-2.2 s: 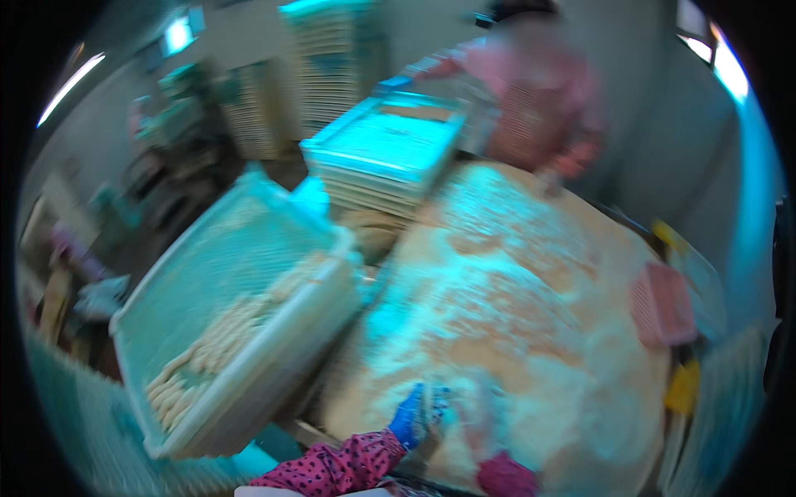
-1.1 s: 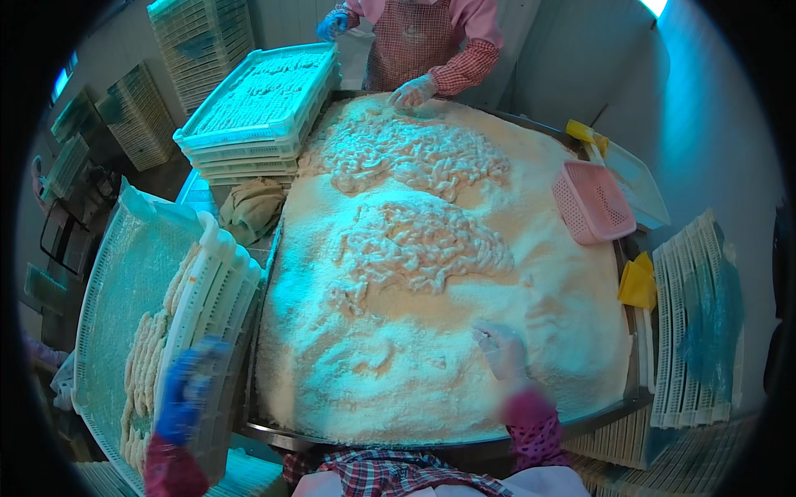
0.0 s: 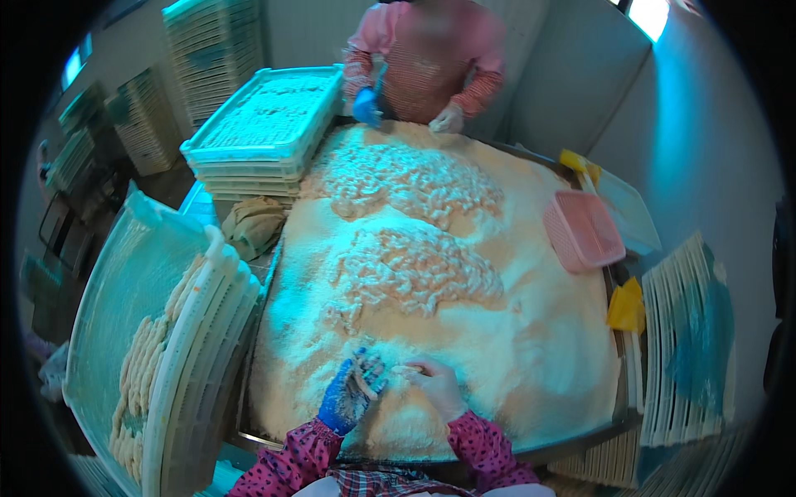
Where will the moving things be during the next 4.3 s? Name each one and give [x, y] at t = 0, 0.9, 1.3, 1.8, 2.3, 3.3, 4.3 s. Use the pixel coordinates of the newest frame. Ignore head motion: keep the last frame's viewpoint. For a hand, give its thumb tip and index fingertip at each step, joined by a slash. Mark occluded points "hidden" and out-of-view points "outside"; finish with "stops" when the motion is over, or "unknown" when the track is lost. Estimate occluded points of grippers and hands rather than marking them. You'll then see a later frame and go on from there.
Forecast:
breaded meat strip: [363, 379] [386, 401] [314, 346] [175, 282] hidden hidden hidden
breaded meat strip: hidden hidden hidden hidden [362, 346] [422, 355] [381, 378]
left hand: [348, 360]/[363, 349] [365, 377]/[380, 357] [290, 331]/[315, 323] [166, 256]/[181, 254] [362, 357]/[357, 336] [420, 374]/[422, 342] [372, 396]/[362, 356]
right hand: [403, 377]/[403, 367] [380, 400]/[388, 353] [471, 306]/[471, 292] [481, 294]/[486, 290] [437, 381]/[443, 365] [493, 291]/[501, 289] [382, 373]/[396, 344]

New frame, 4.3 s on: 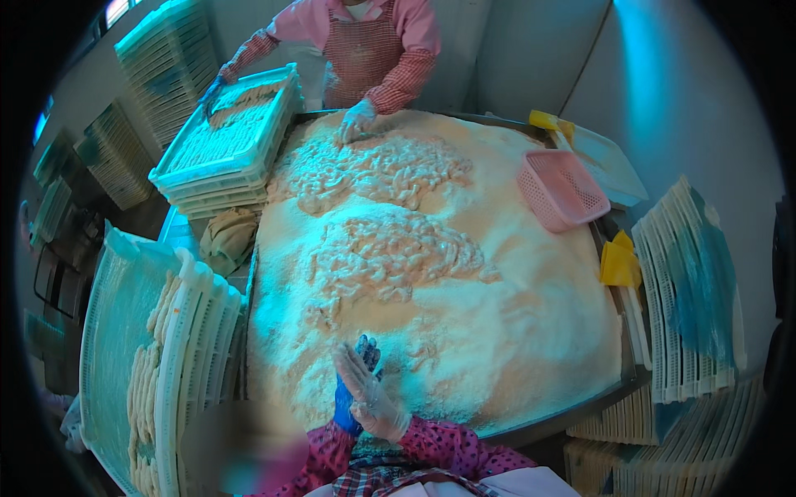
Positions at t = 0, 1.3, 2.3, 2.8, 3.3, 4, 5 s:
breaded meat strip: [362, 373] [121, 416] hidden hidden hidden hidden hidden
breaded meat strip: hidden hidden [370, 355] [356, 356] [374, 376] [368, 369] [145, 310]
left hand: [353, 393]/[339, 354] [109, 392]/[116, 385] [366, 370]/[377, 360] [353, 352]/[360, 336] [370, 366]/[377, 338] [361, 359]/[375, 354] [136, 278]/[156, 278]
right hand: [365, 367]/[372, 336] [419, 370]/[407, 353] [416, 354]/[415, 337] [395, 363]/[391, 349] [355, 396]/[342, 361] [412, 360]/[424, 326] [459, 251]/[465, 246]

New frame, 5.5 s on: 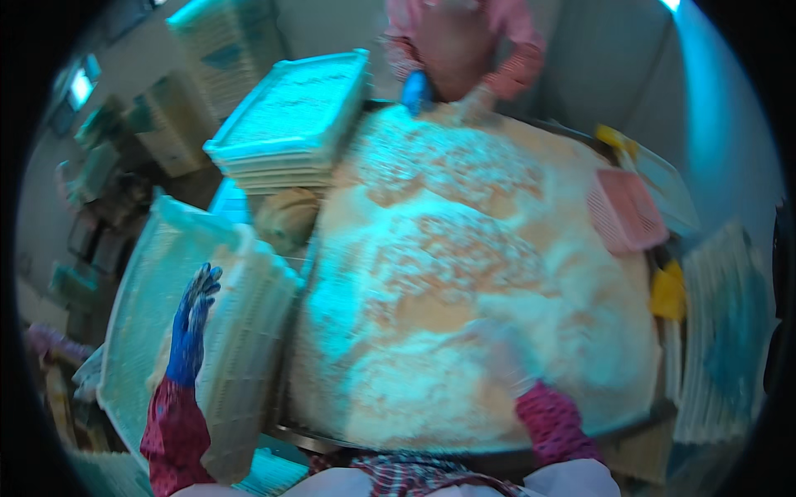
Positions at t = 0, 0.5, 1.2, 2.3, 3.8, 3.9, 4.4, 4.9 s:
breaded meat strip: hidden [463, 363] [411, 358] [183, 282] hidden hidden hidden hidden
breaded meat strip: hidden hidden hidden hidden [393, 372] [394, 369] [406, 370] [410, 383]
left hand: [206, 298]/[208, 270] [455, 374]/[464, 350] [422, 368]/[421, 352] [166, 260]/[179, 251] [383, 355]/[392, 352] [380, 353]/[394, 348] [383, 351]/[415, 343] [385, 387]/[384, 349]
right hand: [472, 351]/[469, 337] [535, 306]/[554, 291] [493, 350]/[498, 331] [507, 345]/[505, 335] [459, 373]/[449, 358] [454, 373]/[443, 360] [423, 391]/[420, 380] [398, 390]/[398, 350]

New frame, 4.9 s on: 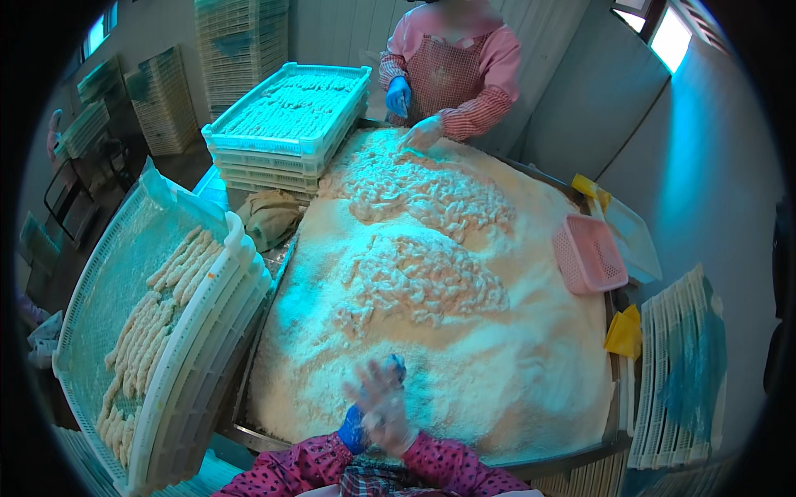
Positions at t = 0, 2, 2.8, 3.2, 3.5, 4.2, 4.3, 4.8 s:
breaded meat strip: hidden [373, 385] [392, 400] [358, 396] [144, 286] [101, 371] hidden hidden
left hand: [354, 393]/[354, 358] [389, 399]/[400, 377] [394, 389]/[402, 375] [345, 375]/[369, 374] [123, 277]/[150, 258] [102, 339]/[106, 327] [113, 342]/[112, 320] [396, 388]/[401, 369]
right hand: [365, 398]/[368, 359] [466, 392]/[499, 374] [393, 385]/[402, 357] [399, 335]/[410, 312] [440, 313]/[443, 303] [441, 339]/[442, 326] [426, 382]/[421, 363] [434, 323]/[441, 313]

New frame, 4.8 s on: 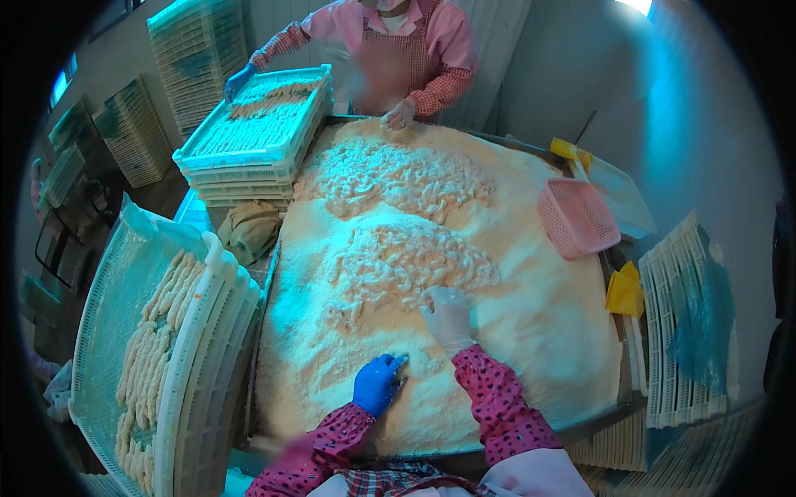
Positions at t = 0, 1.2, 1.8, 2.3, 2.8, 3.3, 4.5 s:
breaded meat strip: [403, 369] [347, 385] [353, 377] [390, 373] [375, 378] [377, 379] hidden
left hand: [399, 379]/[401, 359] [349, 392]/[352, 375] [344, 362]/[352, 364] [363, 403]/[353, 364] [375, 372]/[367, 370] [353, 388]/[346, 353] [224, 322]/[233, 297]
right hand: [426, 308]/[431, 297] [416, 373]/[411, 356] [414, 371]/[410, 360] [366, 401]/[354, 367] [446, 374]/[459, 333] [358, 405]/[347, 359] [416, 303]/[421, 290]

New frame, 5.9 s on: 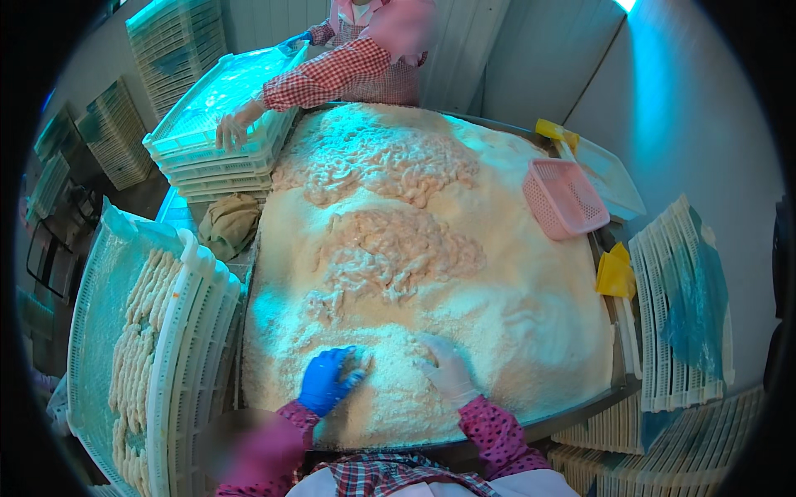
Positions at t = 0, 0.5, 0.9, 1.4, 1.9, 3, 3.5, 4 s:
breaded meat strip: [358, 362] [363, 368] [375, 356] [380, 379] [355, 346] [132, 285] hidden hidden
breaded meat strip: hidden hidden hidden hidden hidden hidden [368, 322] [384, 353]
left hand: [356, 372]/[359, 355] [348, 352]/[364, 342] [357, 343]/[375, 327] [366, 372]/[370, 351] [353, 346]/[354, 347] [119, 258]/[136, 263] [217, 337]/[215, 300] [370, 372]/[374, 349]
right hand: [428, 353]/[429, 332] [421, 352]/[422, 334] [401, 366]/[400, 355] [374, 370]/[367, 335] [395, 380]/[396, 325] [380, 297]/[379, 283] [391, 369]/[384, 343] [407, 364]/[415, 324]

